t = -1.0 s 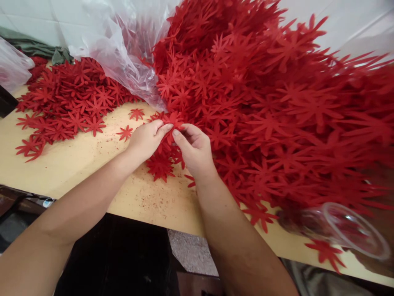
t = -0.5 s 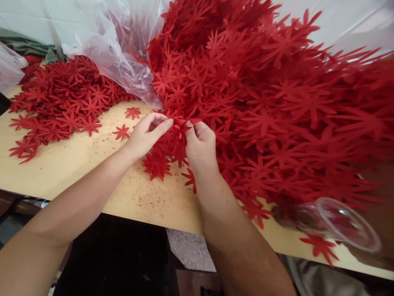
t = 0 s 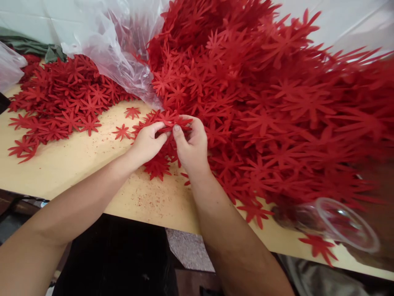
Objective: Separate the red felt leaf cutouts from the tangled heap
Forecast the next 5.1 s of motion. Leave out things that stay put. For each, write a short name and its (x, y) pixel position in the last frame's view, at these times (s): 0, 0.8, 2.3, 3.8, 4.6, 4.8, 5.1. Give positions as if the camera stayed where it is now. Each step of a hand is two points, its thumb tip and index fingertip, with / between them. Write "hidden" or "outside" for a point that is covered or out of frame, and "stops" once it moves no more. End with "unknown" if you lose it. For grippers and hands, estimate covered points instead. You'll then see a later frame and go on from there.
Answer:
left hand: (170, 133)/(178, 127) (158, 128)/(160, 127) (168, 120)/(161, 122) (165, 128)/(165, 132) (171, 130)/(167, 131) (162, 124)/(162, 126) (176, 133)/(176, 125)
right hand: (173, 126)/(176, 121) (209, 113)/(207, 123) (205, 113)/(201, 138) (165, 133)/(172, 126) (174, 124)/(178, 133) (165, 132)/(170, 131) (173, 126)/(178, 134)

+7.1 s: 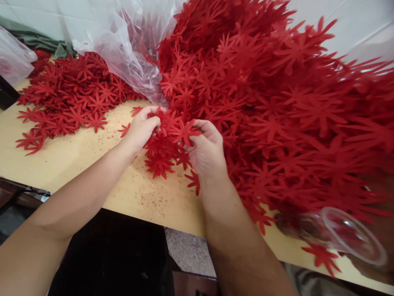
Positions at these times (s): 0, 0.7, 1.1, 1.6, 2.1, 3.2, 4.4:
stack of red felt leaf cutouts: (166, 123) (171, 129) (175, 126) (177, 128) (183, 123) (184, 121) (177, 121)
left hand: (158, 125)/(164, 114) (165, 120)/(167, 114) (173, 121)/(175, 116) (174, 121)/(177, 115) (177, 113)/(180, 126) (183, 130)/(184, 128) (172, 125)/(175, 132)
right hand: (185, 133)/(193, 126) (200, 117)/(178, 132) (168, 134)/(171, 131) (167, 133)/(169, 135) (186, 122)/(183, 131) (186, 121)/(185, 138) (178, 127)/(180, 135)

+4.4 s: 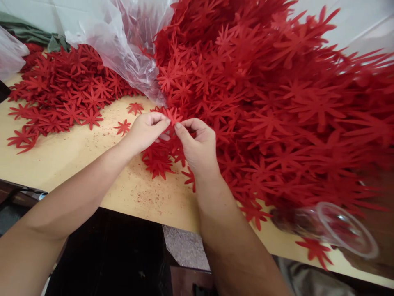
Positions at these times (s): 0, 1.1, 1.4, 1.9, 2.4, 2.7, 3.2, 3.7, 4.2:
stack of red felt leaf cutouts: (173, 118) (163, 115) (167, 118) (174, 120) (168, 118) (169, 120) (171, 123) (172, 122) (167, 123)
left hand: (169, 122)/(172, 129) (158, 103)/(156, 114) (154, 113)/(157, 103) (177, 131)/(177, 130) (166, 129)/(167, 121) (168, 128)/(169, 120) (169, 125)/(168, 116) (170, 124)/(168, 119) (166, 122)/(170, 122)
right hand: (175, 123)/(176, 131) (195, 114)/(193, 125) (191, 117)/(189, 115) (182, 120)/(187, 121) (171, 127)/(177, 124) (169, 127)/(171, 126) (205, 115)/(208, 115) (173, 124)/(172, 125) (193, 117)/(198, 118)

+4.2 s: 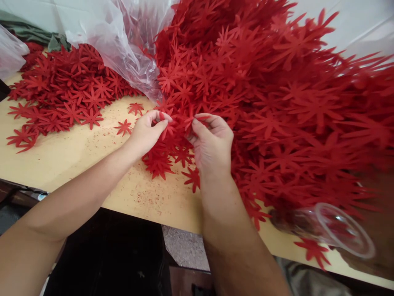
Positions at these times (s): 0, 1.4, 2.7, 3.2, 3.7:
stack of red felt leaf cutouts: (167, 123) (160, 118) (172, 122) (172, 122) hidden
left hand: (166, 123)/(170, 122) (160, 110)/(160, 113) (177, 117)/(161, 131) (177, 126)/(170, 129) (116, 118)/(114, 108)
right hand: (193, 118)/(198, 119) (191, 119)/(194, 119) (170, 127)/(174, 129) (219, 119)/(221, 121) (195, 125)/(191, 117)

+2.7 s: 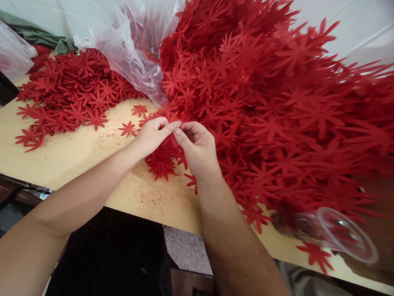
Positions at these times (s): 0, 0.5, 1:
left hand: (181, 120)/(165, 133) (181, 128)/(174, 131) (121, 119)/(119, 110)
right hand: (174, 130)/(178, 131) (223, 122)/(225, 124) (199, 127)/(195, 120)

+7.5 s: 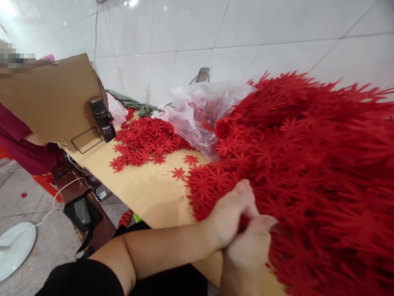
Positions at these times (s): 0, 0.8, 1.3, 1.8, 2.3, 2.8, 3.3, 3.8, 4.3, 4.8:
stack of red felt leaf cutouts: hidden (240, 207) (225, 204) (240, 204) (238, 206) (233, 203) (231, 203) (242, 215) (240, 215) (246, 222)

